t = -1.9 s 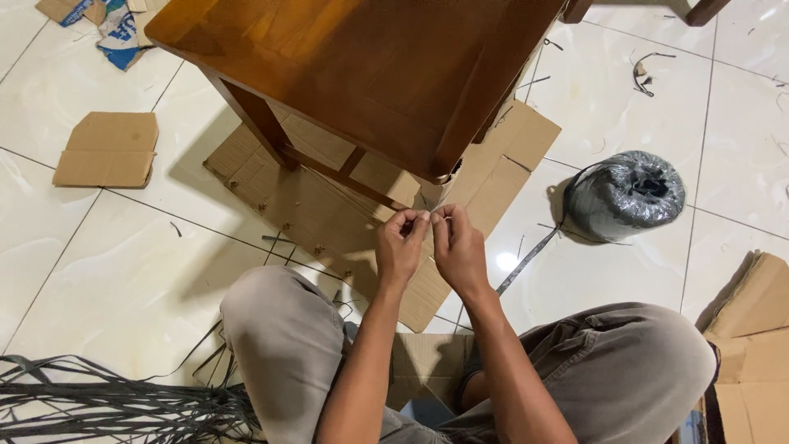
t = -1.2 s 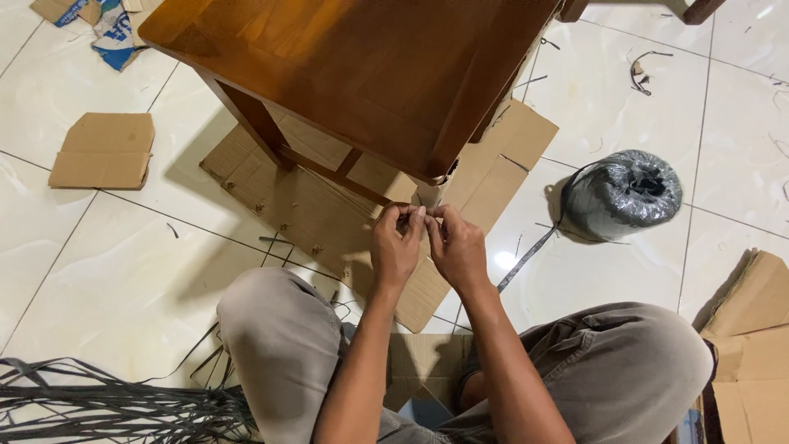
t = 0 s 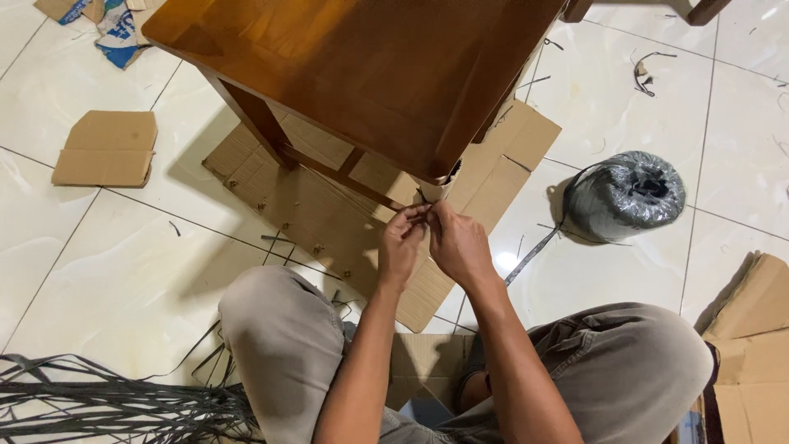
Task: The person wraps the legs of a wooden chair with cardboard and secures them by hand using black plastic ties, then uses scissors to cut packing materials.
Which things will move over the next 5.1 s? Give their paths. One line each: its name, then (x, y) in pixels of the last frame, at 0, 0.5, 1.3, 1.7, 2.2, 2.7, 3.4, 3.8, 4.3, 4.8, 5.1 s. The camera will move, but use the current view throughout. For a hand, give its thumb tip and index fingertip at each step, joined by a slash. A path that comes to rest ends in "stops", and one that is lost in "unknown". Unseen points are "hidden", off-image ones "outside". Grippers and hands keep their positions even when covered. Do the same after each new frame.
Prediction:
left hand: (426, 224)/(428, 209) (422, 218)/(421, 213) (397, 212)/(400, 216) (404, 232)/(409, 226) (411, 224)/(413, 223) (416, 222)/(426, 211) (422, 210)/(424, 207) (421, 210)/(427, 206) (423, 210)/(423, 211) (405, 214)/(407, 208) (412, 208)/(416, 199)
right hand: (433, 223)/(434, 221) (433, 219)/(435, 217) (447, 204)/(446, 206) (442, 212)/(436, 210) (426, 223)/(422, 213) (429, 216)/(429, 214) (436, 212)/(435, 211) (429, 211)/(428, 210) (429, 215)/(427, 213) (439, 214)/(438, 211) (442, 217)/(445, 216)

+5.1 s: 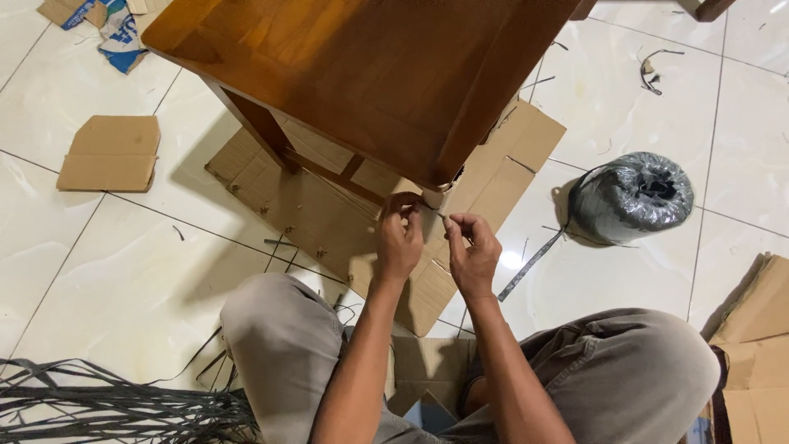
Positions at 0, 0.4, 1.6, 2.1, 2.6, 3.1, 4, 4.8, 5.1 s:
black plastic tie: (434, 211) (436, 210) (432, 212) (489, 231) stops
black plastic tie: hidden hidden hidden hidden hidden (352, 321) (322, 303) (350, 299) (382, 283)
left hand: (417, 211)/(421, 202) (412, 218)/(413, 213) (427, 225)/(421, 224) (410, 280)/(407, 280) (387, 303)/(386, 302) (368, 342)/(352, 331) (322, 304)/(317, 303) (340, 294)/(335, 292) (375, 276)/(372, 276)
right hand: (447, 220)/(451, 220) (447, 227)/(450, 234) (433, 254)/(435, 262) (418, 288)/(421, 293) (403, 304)/(406, 303) (397, 320)/(396, 314) (390, 307)/(393, 307) (376, 304)/(373, 300) (393, 286)/(395, 289)

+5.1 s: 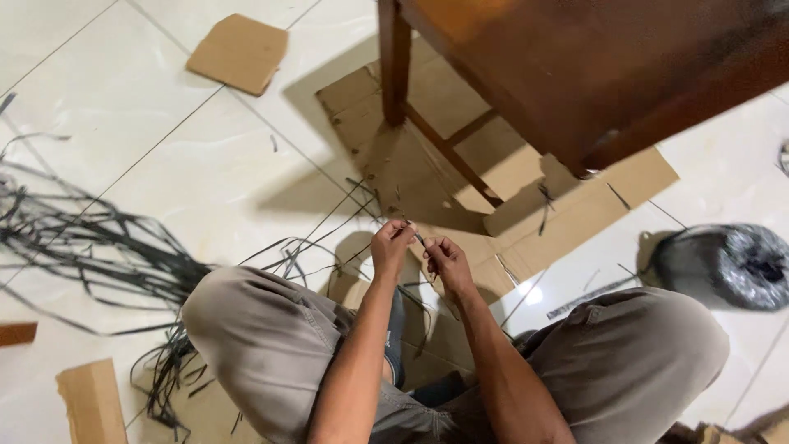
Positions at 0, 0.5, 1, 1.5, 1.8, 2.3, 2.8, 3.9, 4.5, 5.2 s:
black plastic tie: (418, 237) (486, 263) (514, 268) (512, 269) (509, 268) (506, 264) (506, 254) (532, 195) (523, 201) (518, 229)
left hand: (414, 228)/(411, 227) (487, 244)/(483, 238) (518, 265)/(515, 268) (518, 259)/(511, 260) (509, 251)/(503, 252) (508, 256)/(506, 250) (494, 227)/(491, 226) (490, 191)/(489, 183) (482, 184)/(478, 186) (475, 217)/(472, 217)
right hand: (427, 242)/(427, 246) (483, 257)/(480, 264) (522, 271)/(509, 274) (511, 274)/(507, 276) (518, 277)/(506, 284) (518, 271)/(505, 271) (518, 279)/(518, 285) (524, 191)/(527, 201) (519, 192)/(518, 200) (518, 232)/(515, 240)

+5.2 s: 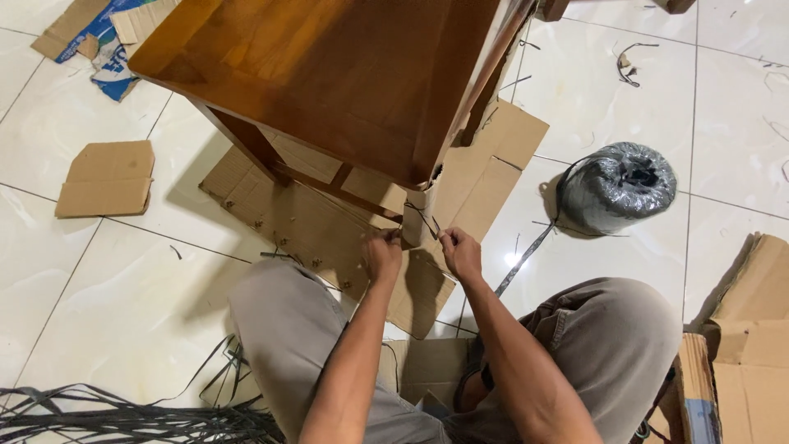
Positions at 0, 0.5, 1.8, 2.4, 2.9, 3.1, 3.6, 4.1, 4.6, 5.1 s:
black plastic tie: (438, 231) (437, 246) (422, 251) (413, 245) (417, 246) (413, 244) (414, 239) stops
left hand: (396, 236)/(393, 236) (414, 249)/(416, 254) (425, 249)/(425, 250) (418, 263)/(421, 261) (416, 265)/(418, 257) (415, 261)/(416, 250) (412, 245)/(414, 246) (413, 238)/(411, 249) (406, 228)/(393, 232) (406, 207)/(411, 217)
right hand: (438, 235)/(440, 242) (442, 246)/(440, 251) (418, 263)/(419, 267) (418, 248)/(421, 246) (418, 246)/(422, 250) (417, 250)/(421, 253) (420, 250)/(416, 241) (419, 246)/(419, 245) stops

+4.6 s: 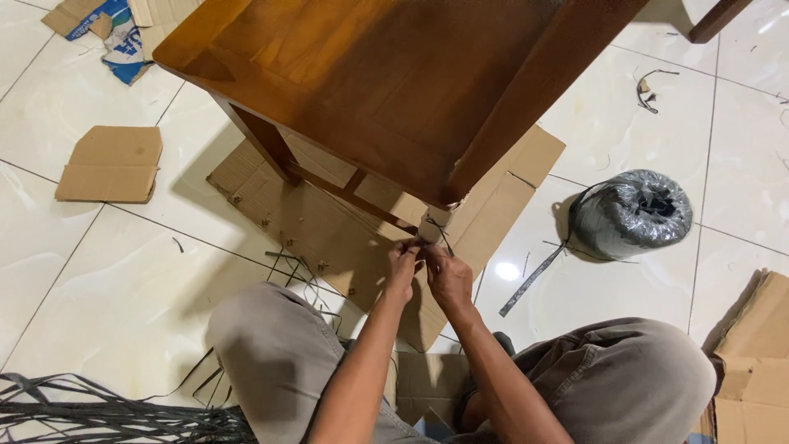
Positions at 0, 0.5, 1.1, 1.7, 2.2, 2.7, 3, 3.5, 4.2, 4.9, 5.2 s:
left hand: (417, 240)/(402, 242) (418, 218)/(422, 228) (423, 221)/(423, 216) (413, 219)/(410, 217) (425, 242)/(425, 247) (428, 247)/(428, 250) (425, 250)/(424, 251) (424, 250)/(420, 255) (409, 244)/(397, 244) (414, 248)/(414, 249) (410, 248)/(409, 250)
right hand: (425, 257)/(426, 260) (430, 257)/(427, 255) (429, 260)/(427, 258) (429, 260)/(427, 257) (436, 253)/(434, 257) (437, 254)/(435, 249) (434, 257)/(432, 253) (433, 259)/(431, 258) (435, 254)/(436, 253) stops

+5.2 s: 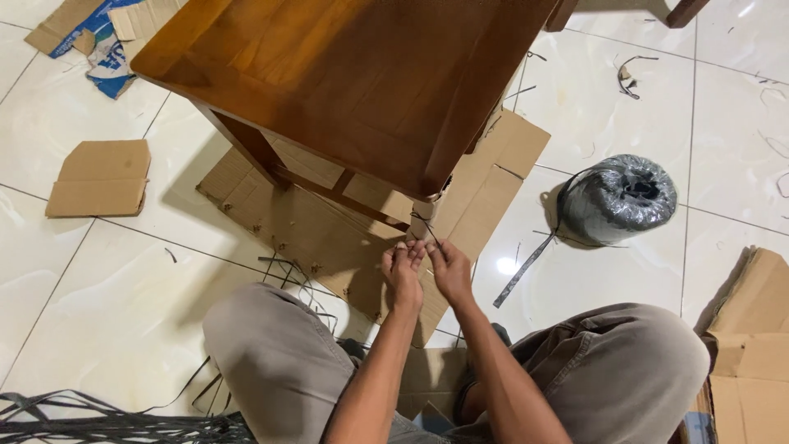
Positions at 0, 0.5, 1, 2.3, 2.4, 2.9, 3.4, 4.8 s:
left hand: (400, 244)/(399, 246) (395, 237)/(392, 237) (398, 240)/(391, 233) (412, 247)/(413, 252) (414, 248)/(414, 251) (413, 247)/(412, 254) (413, 251)/(413, 257) (426, 273)/(427, 268)

